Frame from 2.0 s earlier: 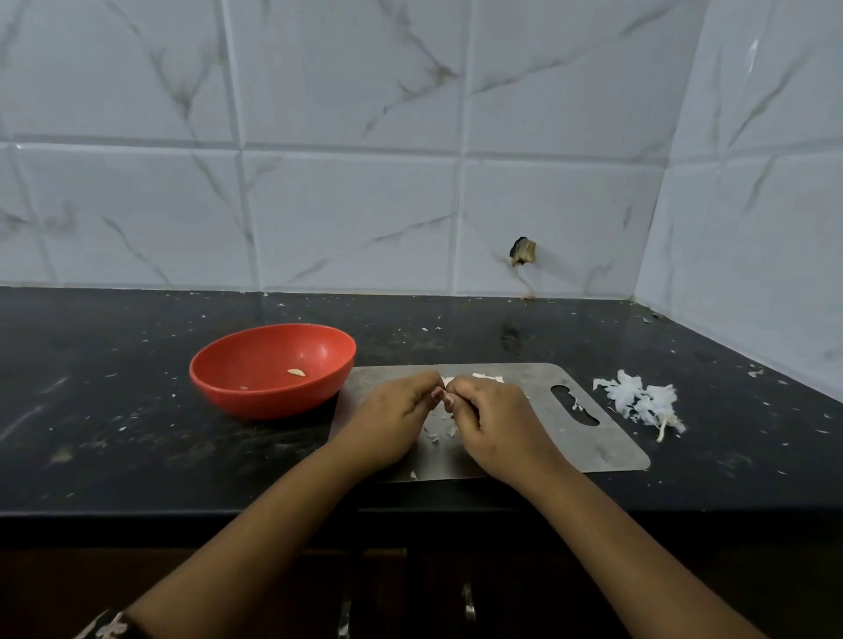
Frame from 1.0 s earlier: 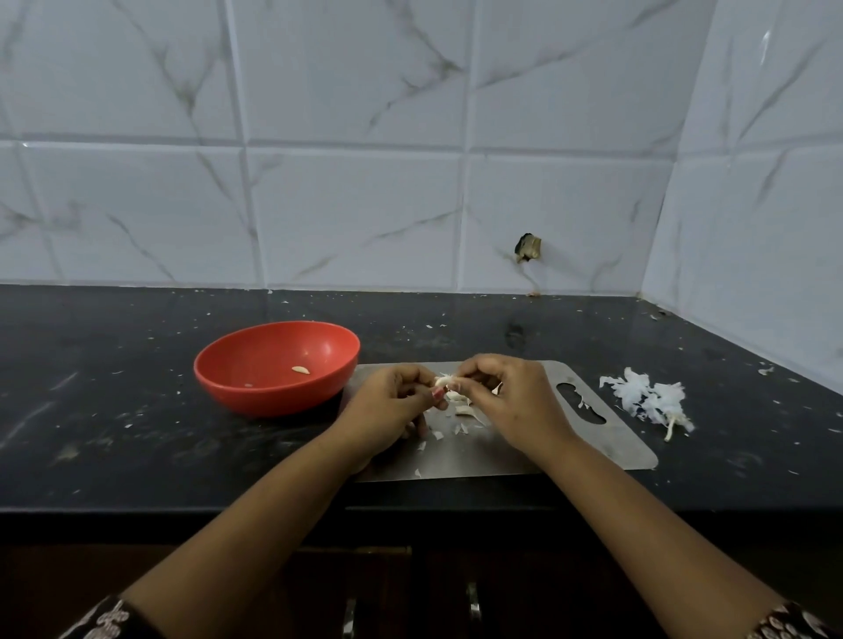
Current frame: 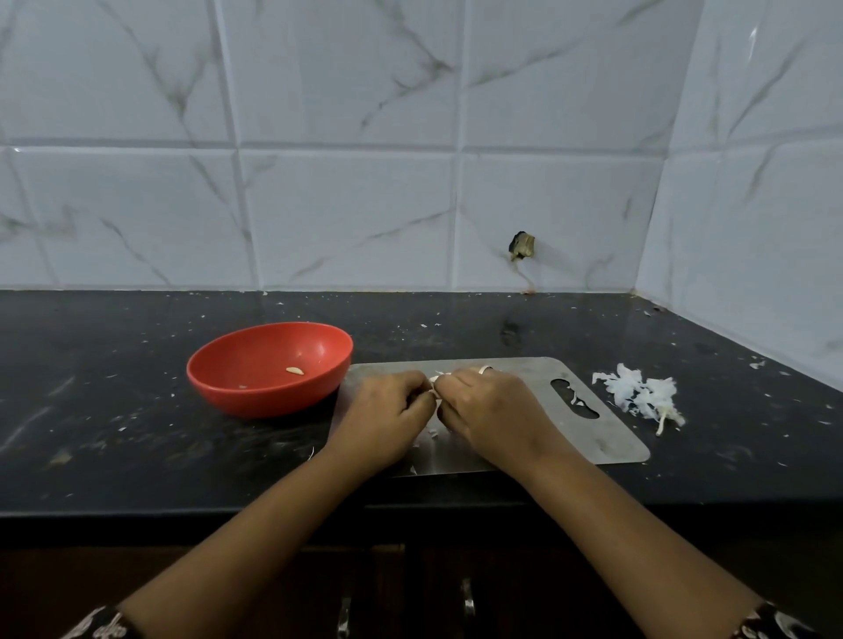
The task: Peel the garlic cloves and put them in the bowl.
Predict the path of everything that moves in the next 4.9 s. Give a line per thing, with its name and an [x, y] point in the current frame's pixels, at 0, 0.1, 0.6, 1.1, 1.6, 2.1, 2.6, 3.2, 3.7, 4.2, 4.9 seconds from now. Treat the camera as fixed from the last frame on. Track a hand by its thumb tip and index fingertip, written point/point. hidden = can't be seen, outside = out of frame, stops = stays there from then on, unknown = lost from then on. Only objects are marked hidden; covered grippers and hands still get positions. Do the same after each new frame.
left hand: [433, 388]/[426, 414] [431, 389]/[426, 410] [431, 388]/[431, 397] [438, 387]/[443, 392] [437, 384]/[449, 371] [435, 381]/[444, 373] [439, 378]/[443, 369] [440, 379]/[444, 375] [437, 381]/[439, 379] [445, 385]/[445, 380] [443, 390]/[440, 386]
right hand: [449, 396]/[450, 406] [447, 395]/[449, 401] [448, 393]/[445, 386] [440, 388]/[438, 383] [439, 392]/[444, 386] [438, 386]/[446, 384] [442, 383]/[436, 365] [443, 383]/[432, 375] [445, 383]/[433, 386] stops

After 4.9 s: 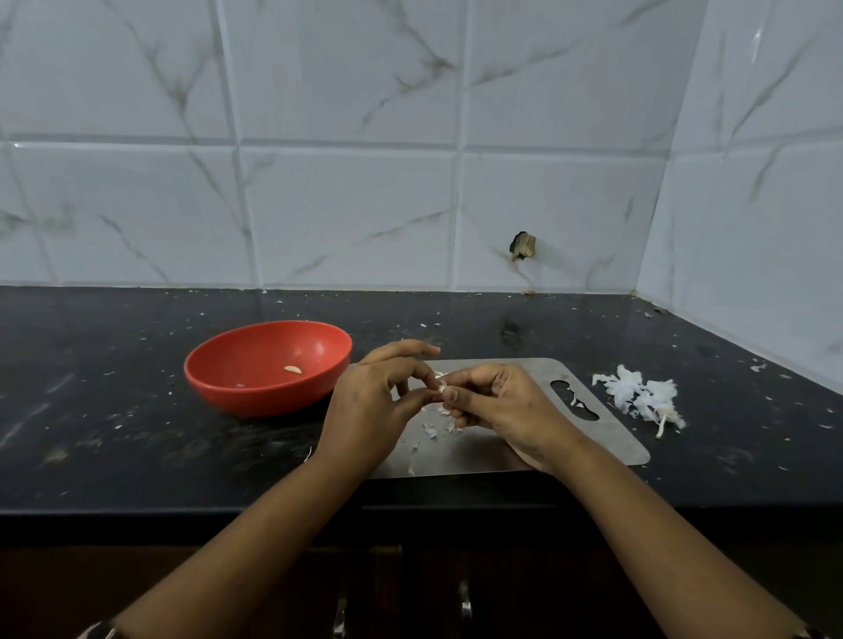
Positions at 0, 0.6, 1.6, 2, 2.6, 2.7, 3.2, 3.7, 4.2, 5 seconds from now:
left hand: [441, 390]/[439, 386] [439, 390]/[438, 391] [434, 381]/[445, 375] [437, 390]/[443, 384] [436, 388]/[443, 389] [436, 388]/[444, 390] [437, 388]/[444, 395] [430, 385]/[442, 388] [442, 391]/[451, 369] [439, 395]/[444, 383]
right hand: [442, 393]/[429, 387] [442, 393]/[429, 388] [442, 386]/[445, 375] [438, 405]/[436, 378] [443, 389]/[441, 376] [443, 392]/[441, 377] [440, 392]/[436, 379] [440, 386]/[437, 377] [444, 387]/[446, 377] [443, 391]/[480, 364]

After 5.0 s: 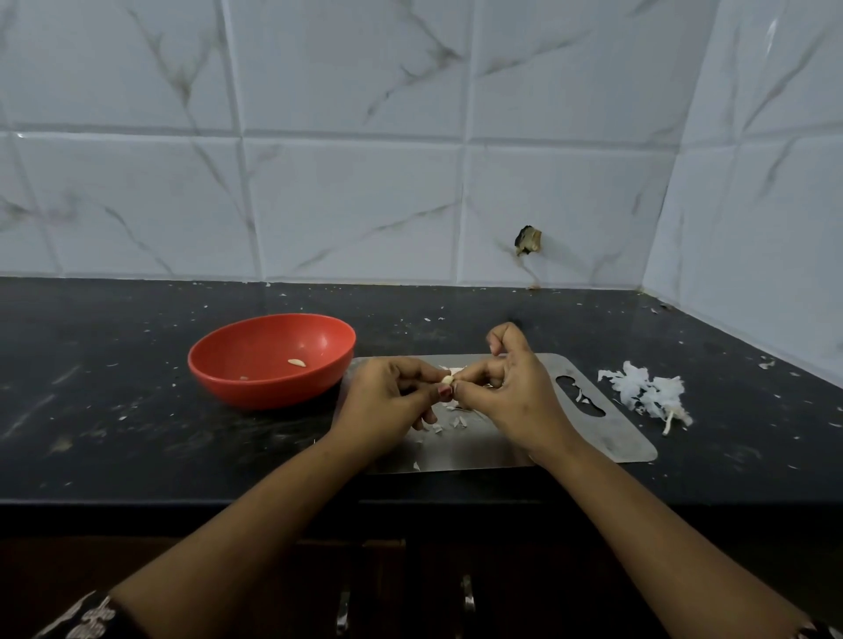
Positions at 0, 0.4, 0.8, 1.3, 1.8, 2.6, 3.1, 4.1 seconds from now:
small pale garlic clove: [448, 381] [443, 381] [443, 381] [438, 369] [438, 376] [445, 372] [450, 373] [468, 353]
left hand: [444, 390]/[449, 378] [439, 387]/[453, 374] [440, 385]/[452, 377] [436, 376]/[449, 371] [444, 380]/[464, 369] [439, 371]/[432, 362] [447, 372]/[451, 367] [438, 367]/[441, 372]
right hand: [448, 385]/[486, 358] [442, 387]/[482, 358] [438, 384]/[480, 358] [458, 366]/[455, 354] [445, 378]/[436, 366] [445, 380]/[434, 362] [447, 378]/[439, 375] [468, 351]/[456, 348]

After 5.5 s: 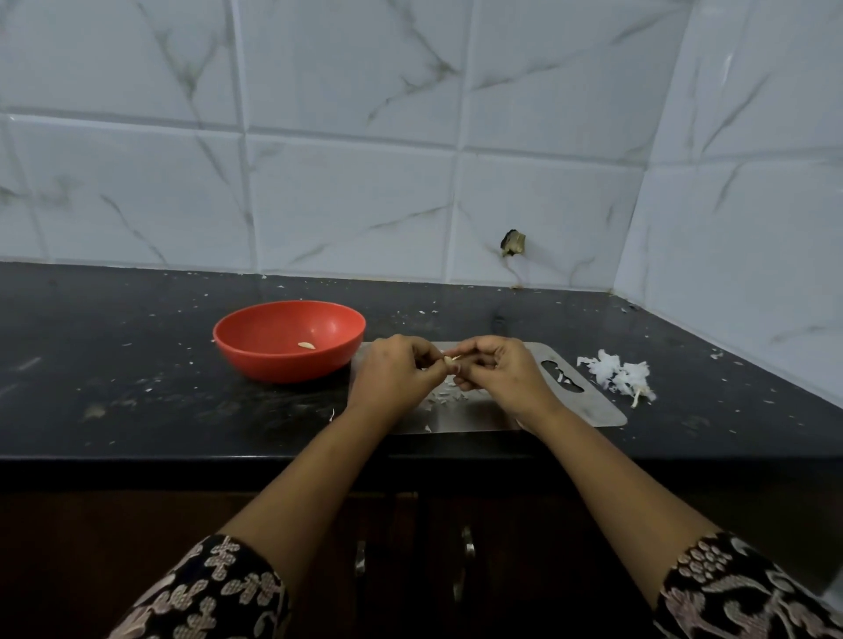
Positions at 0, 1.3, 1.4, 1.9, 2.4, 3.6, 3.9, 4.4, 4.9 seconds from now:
small pale garlic clove: [450, 360] [451, 354] [451, 354] [448, 355] [452, 354] [434, 310] [422, 318] [428, 348] [437, 337]
left hand: [450, 358]/[446, 371] [445, 358]/[452, 349] [444, 359]/[451, 353] [448, 359]/[446, 352] [444, 359]/[442, 360] [389, 375]/[397, 365] [392, 369]/[396, 355] [414, 351]/[418, 346] [428, 337]/[427, 339]
right hand: [448, 364]/[445, 353] [448, 358]/[452, 356] [449, 358]/[450, 356] [452, 356]/[450, 355] [456, 352]/[454, 351] [430, 300]/[431, 329] [418, 311]/[402, 326] [427, 346]/[429, 355] [438, 331]/[431, 354]

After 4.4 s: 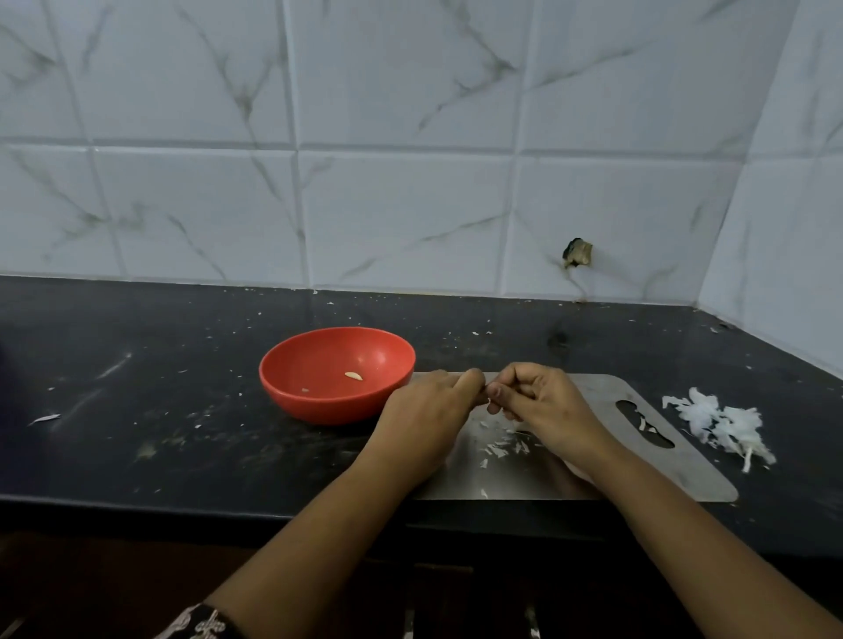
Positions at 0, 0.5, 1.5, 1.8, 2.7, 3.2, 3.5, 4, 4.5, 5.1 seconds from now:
small pale garlic clove: [485, 390] [496, 377] [496, 382] [498, 389] [496, 384] [501, 378] [505, 379] [503, 383] stops
left hand: [468, 392]/[473, 386] [484, 377]/[483, 379] [487, 378]/[490, 402] [485, 380]/[488, 405] [493, 374]/[483, 407] [492, 373]/[494, 388] [493, 380]/[505, 373] [499, 392]/[492, 392] [509, 400]/[496, 402] [496, 392]/[504, 384]
right hand: [484, 387]/[486, 399] [496, 371]/[488, 396] [493, 381]/[490, 379] [494, 390]/[487, 381] [489, 385]/[494, 419] [502, 370]/[506, 416] [503, 372]/[493, 406] [505, 371]/[494, 404] [505, 373]/[489, 403] [501, 379]/[490, 404]

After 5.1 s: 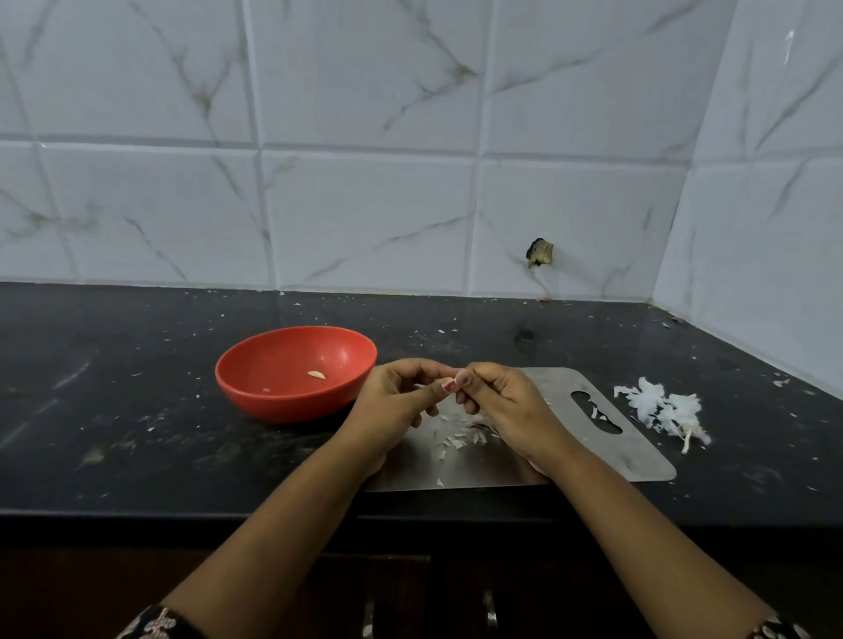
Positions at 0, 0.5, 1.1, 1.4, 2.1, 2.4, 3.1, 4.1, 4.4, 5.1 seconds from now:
small pale garlic clove: [457, 379] [454, 382] [462, 368] [457, 375] [381, 333] [334, 377] stops
left hand: [453, 385]/[460, 377] [454, 385]/[450, 387] [447, 392]/[440, 391] [405, 385]/[424, 379] [391, 401]/[404, 395] [396, 409]/[403, 388] [394, 396]/[409, 392] [452, 397]/[460, 379] [462, 389]/[445, 367] [461, 372]/[462, 382]
right hand: [457, 372]/[447, 397] [455, 374]/[445, 393] [467, 362]/[454, 368] [460, 376]/[450, 368] [387, 330]/[381, 328] [332, 369]/[323, 370] [483, 368]/[469, 370] [483, 391]/[469, 387] [463, 392]/[456, 381] [470, 377]/[460, 371]

